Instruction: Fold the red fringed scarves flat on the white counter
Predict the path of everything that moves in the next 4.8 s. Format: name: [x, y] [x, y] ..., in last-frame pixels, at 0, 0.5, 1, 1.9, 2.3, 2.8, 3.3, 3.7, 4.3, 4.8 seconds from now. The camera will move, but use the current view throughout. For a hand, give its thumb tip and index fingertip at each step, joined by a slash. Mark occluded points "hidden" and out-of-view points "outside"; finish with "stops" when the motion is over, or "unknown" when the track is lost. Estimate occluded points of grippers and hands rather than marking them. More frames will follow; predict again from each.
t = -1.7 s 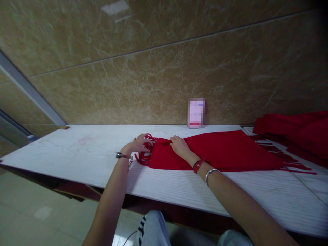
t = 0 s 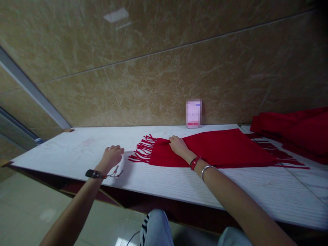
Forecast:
left hand: [125, 154]/[128, 154] [137, 152]/[137, 155] [143, 145]/[141, 143] [143, 140]/[145, 140] [150, 140]/[154, 139] [157, 142]/[159, 137] [151, 149]/[155, 147] [155, 149]/[158, 145] [158, 146]/[160, 145] [134, 148]/[137, 144]
right hand: [171, 143]/[170, 142] [162, 149]/[158, 144] [160, 152]/[158, 144] [160, 151]/[158, 144] [161, 151]/[159, 144] [162, 146]/[164, 138] [163, 150]/[162, 143] [164, 150]/[162, 144] [164, 150]/[161, 144] [157, 157]/[155, 149]

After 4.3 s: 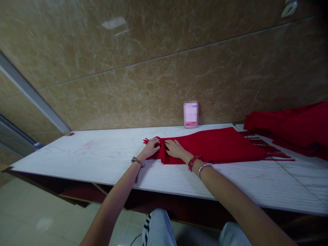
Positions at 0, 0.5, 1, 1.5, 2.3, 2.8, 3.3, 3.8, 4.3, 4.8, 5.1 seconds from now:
left hand: [158, 146]/[160, 146] [135, 149]/[138, 145] [152, 156]/[153, 154] [150, 152]/[154, 150] [160, 152]/[158, 147] [150, 144]/[148, 131] [136, 140]/[138, 135] [151, 147]/[153, 143] [145, 154]/[150, 153] [141, 158]/[148, 157] [127, 157]/[131, 158]
right hand: [164, 150]/[161, 145] [158, 156]/[155, 149] [157, 153]/[157, 157] [158, 149]/[160, 155] [167, 137]/[167, 139] [165, 139]/[165, 142] [157, 153]/[156, 156] [158, 156]/[155, 150] stops

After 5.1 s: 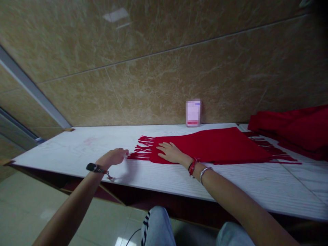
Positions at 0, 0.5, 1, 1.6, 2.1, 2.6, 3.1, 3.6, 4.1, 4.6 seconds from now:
left hand: [126, 154]/[131, 155] [137, 148]/[139, 149] [143, 146]/[144, 147] [143, 149]/[145, 149] [140, 147]/[142, 148] [143, 155]/[145, 149] [148, 163]/[153, 162] [144, 162]/[149, 159] [147, 151]/[149, 153] [146, 160]/[149, 159]
right hand: [158, 154]/[156, 148] [158, 154]/[156, 148] [158, 154]/[156, 148] [158, 154]/[156, 148] [158, 155]/[156, 148] [154, 163]/[152, 153] [155, 161]/[152, 151] [156, 160]/[151, 154] [158, 158]/[152, 156] [156, 161]/[153, 162]

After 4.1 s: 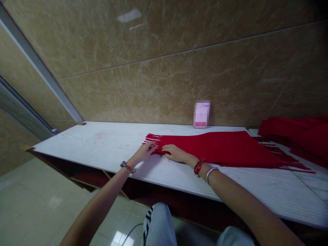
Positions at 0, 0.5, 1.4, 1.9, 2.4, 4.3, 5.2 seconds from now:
red fringed scarf: [221, 149] [220, 149] [216, 148] [212, 149] [213, 149] [212, 148] [204, 146]
left hand: [155, 148]/[156, 150] [153, 156]/[156, 156] [161, 147]/[162, 138] [164, 145]/[164, 139] [151, 137]/[151, 135] [156, 133]/[159, 129] [169, 132]/[167, 134]
right hand: [164, 155]/[159, 153] [162, 157]/[160, 158] [165, 150]/[165, 141] [168, 144]/[170, 136] [171, 143]/[171, 137] [165, 147]/[166, 138] [170, 150]/[168, 149]

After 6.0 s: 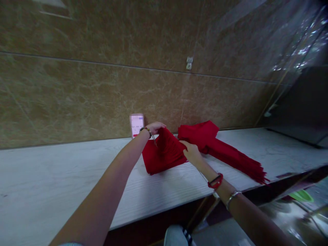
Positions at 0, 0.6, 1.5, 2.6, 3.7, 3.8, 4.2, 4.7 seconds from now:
red fringed scarf: [164, 153] [165, 154] [161, 155] [161, 155] [147, 154] [146, 154] [116, 165] [95, 172]
right hand: [186, 149]/[178, 140] [186, 149]/[180, 140] [164, 154]/[159, 151] [173, 161]/[164, 157] [169, 155]/[164, 152] [163, 154]/[159, 150] [110, 183]/[110, 172] [119, 164]/[115, 162]

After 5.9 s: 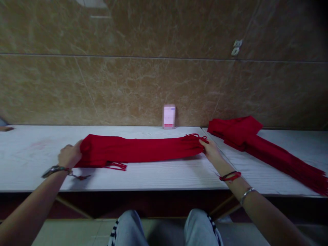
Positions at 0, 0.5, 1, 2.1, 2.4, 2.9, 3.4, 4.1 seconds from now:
red fringed scarf: [132, 150] [130, 151] [123, 146] [129, 147] stops
left hand: [79, 149]/[83, 142] [141, 144]/[141, 140] [151, 141]/[152, 137] [163, 149]/[164, 142] unknown
right hand: [198, 141]/[198, 140] [185, 142]/[185, 136] [183, 144]/[178, 142] unknown

